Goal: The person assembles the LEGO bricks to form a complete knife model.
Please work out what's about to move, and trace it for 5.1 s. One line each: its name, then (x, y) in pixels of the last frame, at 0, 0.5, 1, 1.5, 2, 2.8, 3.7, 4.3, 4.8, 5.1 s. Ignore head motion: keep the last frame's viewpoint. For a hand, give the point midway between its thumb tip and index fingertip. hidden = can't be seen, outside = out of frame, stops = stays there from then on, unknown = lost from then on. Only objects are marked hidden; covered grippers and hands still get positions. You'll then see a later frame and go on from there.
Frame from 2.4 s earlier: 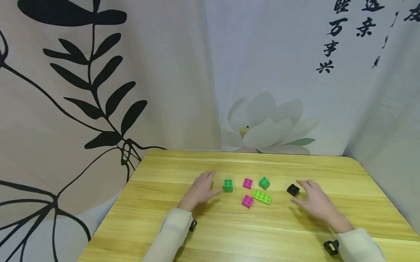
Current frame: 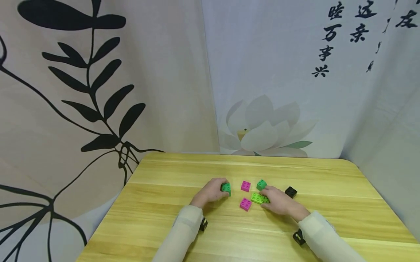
green square LEGO brick: (226, 188) (226, 192) (228, 197) (233, 204) (236, 211) (243, 217) (249, 219) (253, 220) stops
long lime LEGO brick: (261, 199) (264, 198) (264, 197) (263, 198) (258, 204) (252, 211) (249, 211) (253, 212) stops
left hand: (226, 190) (226, 192) (227, 199) (229, 206) (233, 214) (239, 218) (244, 217) (248, 217) (249, 214) (251, 214)
right hand: (256, 198) (259, 198) (259, 198) (258, 200) (254, 204) (248, 211) (245, 213) (250, 216) stops

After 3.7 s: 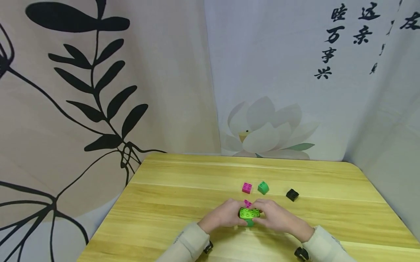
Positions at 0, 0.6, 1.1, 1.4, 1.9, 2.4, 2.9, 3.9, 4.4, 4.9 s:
green square LEGO brick: (249, 221) (254, 222) (256, 222) (257, 222) (258, 222) (258, 222) (257, 222) (259, 221) stops
long lime LEGO brick: (250, 213) (254, 214) (255, 214) (256, 214) (257, 213) (257, 214) (257, 213) (261, 213) stops
left hand: (245, 218) (249, 219) (250, 216) (252, 216) (252, 217) (253, 217) (252, 217) (243, 206) stops
right hand: (246, 215) (251, 218) (252, 218) (253, 218) (254, 218) (254, 217) (253, 216) (256, 216) stops

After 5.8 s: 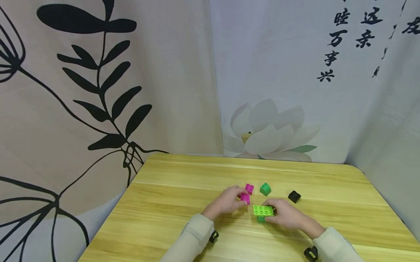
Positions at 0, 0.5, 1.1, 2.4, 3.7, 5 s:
pink square LEGO brick: (245, 199) (248, 195) (253, 195) (260, 202) stops
left hand: (244, 199) (246, 195) (251, 194) (258, 203) stops

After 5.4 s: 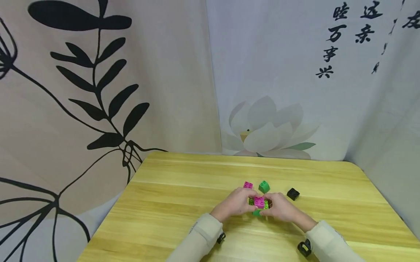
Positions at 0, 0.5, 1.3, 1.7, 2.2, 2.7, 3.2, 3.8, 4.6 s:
left hand: (255, 204) (255, 202) (240, 186) (243, 184) (245, 183) (246, 184) (247, 187) (244, 189) (243, 185)

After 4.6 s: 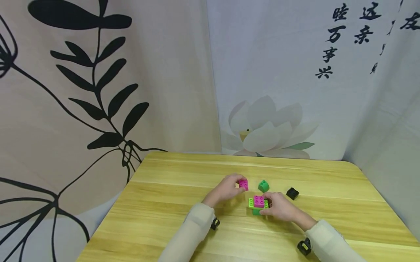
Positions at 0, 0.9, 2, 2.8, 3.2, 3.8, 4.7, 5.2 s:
pink square LEGO brick: (243, 185) (252, 189) (258, 195) stops
left hand: (243, 185) (250, 189) (257, 197) stops

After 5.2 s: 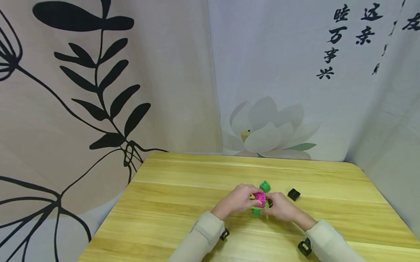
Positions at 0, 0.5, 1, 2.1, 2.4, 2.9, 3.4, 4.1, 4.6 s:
right hand: (255, 207) (254, 207) (254, 207) (254, 207) (255, 208) (262, 201) (262, 189) (276, 188) (284, 192)

